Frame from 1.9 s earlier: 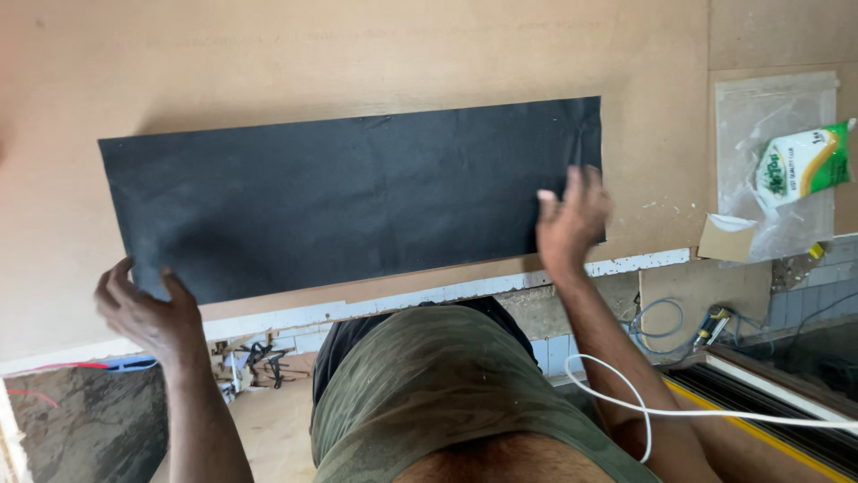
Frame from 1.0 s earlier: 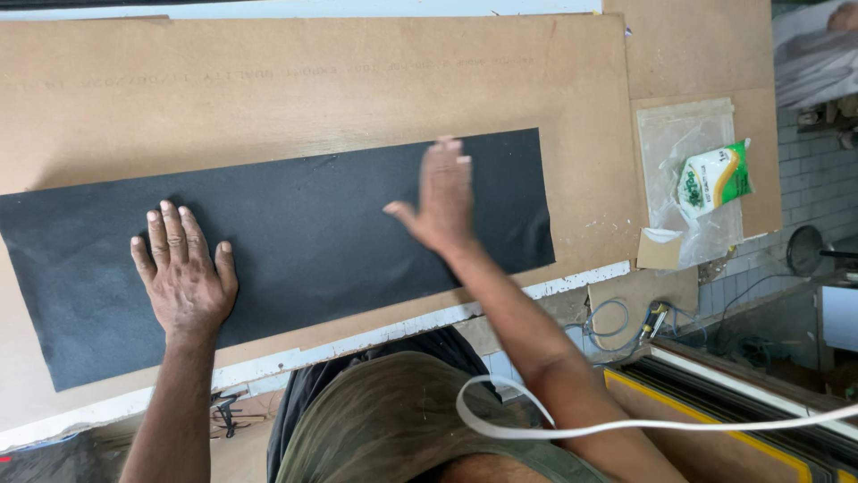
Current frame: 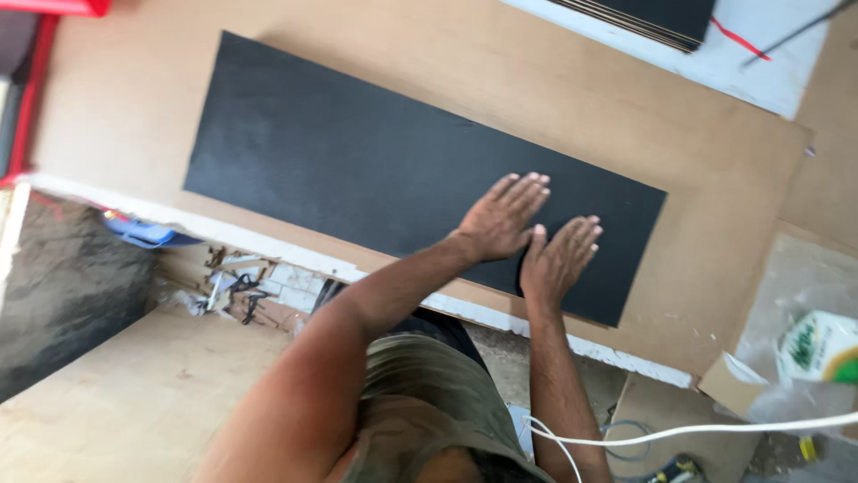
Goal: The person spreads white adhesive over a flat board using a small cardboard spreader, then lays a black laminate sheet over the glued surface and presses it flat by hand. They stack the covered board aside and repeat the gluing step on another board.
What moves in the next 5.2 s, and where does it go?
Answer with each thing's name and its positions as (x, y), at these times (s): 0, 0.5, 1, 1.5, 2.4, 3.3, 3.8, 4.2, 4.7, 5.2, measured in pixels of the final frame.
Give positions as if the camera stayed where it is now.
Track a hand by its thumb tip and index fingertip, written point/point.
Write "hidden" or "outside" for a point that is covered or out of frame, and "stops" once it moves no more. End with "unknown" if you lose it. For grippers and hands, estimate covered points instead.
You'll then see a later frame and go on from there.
black laminate sheet: (422, 181) (461, 199) (445, 194) (424, 183) (422, 190) (417, 209) outside outside outside (661, 3)
long tan board: hidden hidden hidden hidden hidden (465, 156) (465, 156) (465, 156) (465, 156) (520, 235)
left hand: (535, 232)/(538, 182) (315, 113)/(284, 53) (287, 103)/(265, 55) (217, 190)/(214, 181) (205, 192)/(207, 185) (399, 271)/(396, 268) outside outside outside (537, 166)/(517, 143)
right hand: (540, 229)/(590, 220) (533, 227)/(588, 222) (254, 252)/(279, 189) (218, 259)/(210, 197) (488, 230)/(550, 215) (641, 384)/(675, 385) (602, 418)/(627, 432) unknown

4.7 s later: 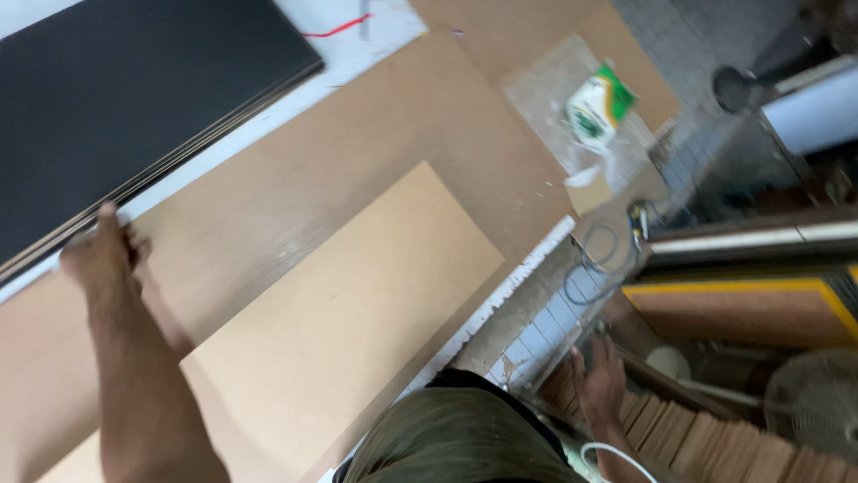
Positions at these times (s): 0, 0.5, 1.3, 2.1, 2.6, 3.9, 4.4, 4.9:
black laminate sheet: (101, 107) (245, 68) stops
long tan board: (302, 369) (341, 310) (306, 315) (306, 315) (306, 315) (306, 315) (287, 327) (306, 318)
small cardboard spreader: (587, 190) (590, 192) (638, 172) (589, 150) (583, 153) (552, 290) (394, 307) (392, 323)
left hand: (108, 208)/(122, 227) (320, 255)/(289, 257) (436, 192)/(418, 180) (639, 109)/(599, 121) (642, 103)/(606, 119) unknown
right hand: (573, 351)/(595, 336) (602, 190)/(618, 206) (651, 176)/(652, 171) (615, 140)/(611, 133) (616, 154)/(612, 147) (577, 306)/(563, 297) (427, 340)/(420, 325) (402, 380)/(393, 363)

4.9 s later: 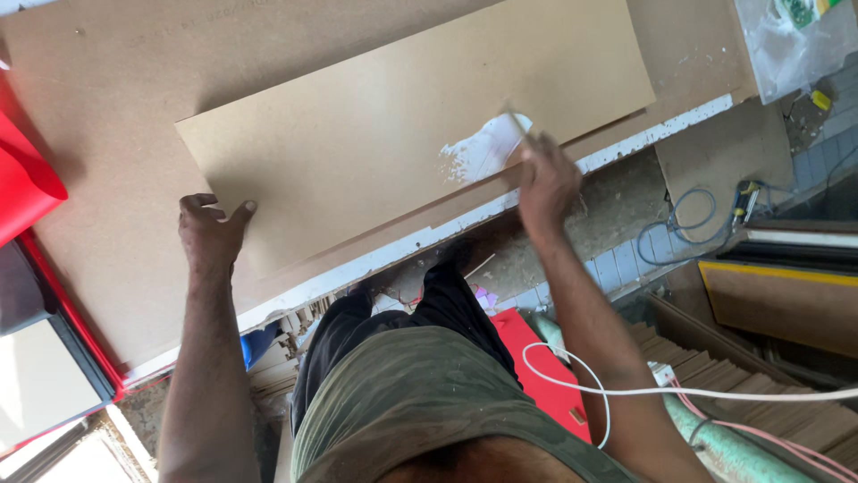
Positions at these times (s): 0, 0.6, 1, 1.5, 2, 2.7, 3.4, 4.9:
long tan board: (422, 123) (440, 124) (446, 115) (410, 120) (333, 98) (390, 36) (412, 81) (419, 155)
small cardboard spreader: (520, 129) (295, 210) (265, 259) (445, 193) (697, 144) (638, 168) (502, 206) (685, 164)
left hand: (252, 205)/(210, 201) (226, 188)/(220, 201) (225, 189)/(221, 195) (216, 190)/(214, 189) (192, 182)/(165, 171) (461, 217)/(458, 227) (403, 170)/(390, 125) (411, 233)/(365, 165)
right hand: (523, 170)/(523, 147) (309, 244)/(300, 228) (291, 277)/(280, 263) (466, 212)/(454, 203) (709, 170)/(696, 156) (650, 187)/(636, 174) (525, 224)/(520, 207) (697, 176)/(684, 166)

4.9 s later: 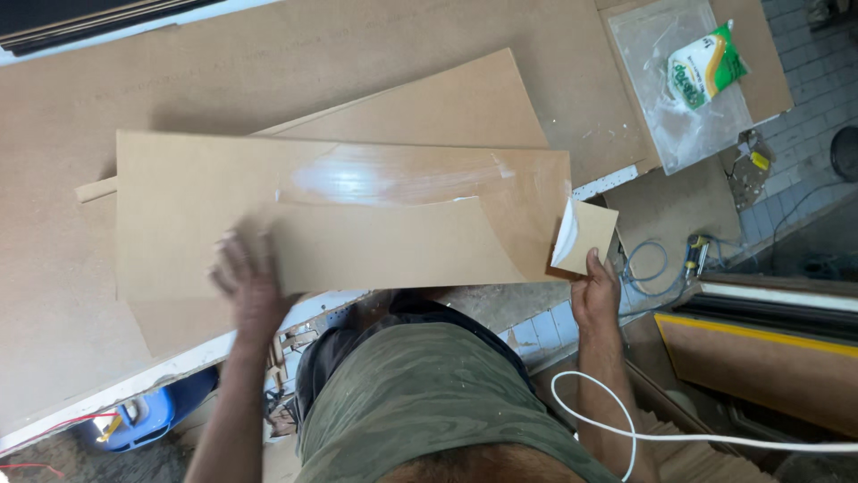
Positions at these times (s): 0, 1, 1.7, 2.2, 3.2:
long tan board: (346, 217) (315, 196) (320, 194) (333, 193) (319, 193)
small cardboard spreader: (585, 237) (527, 149) (511, 178) (315, 275) (401, 138)
left hand: (318, 301)/(265, 236) (203, 327)/(119, 316) (207, 328)/(131, 324) (175, 318)/(141, 318) (139, 300)/(132, 291)
right hand: (594, 250)/(586, 238) (545, 154)/(540, 144) (525, 202)/(523, 187) (350, 277)/(349, 269) (394, 160)/(392, 151)

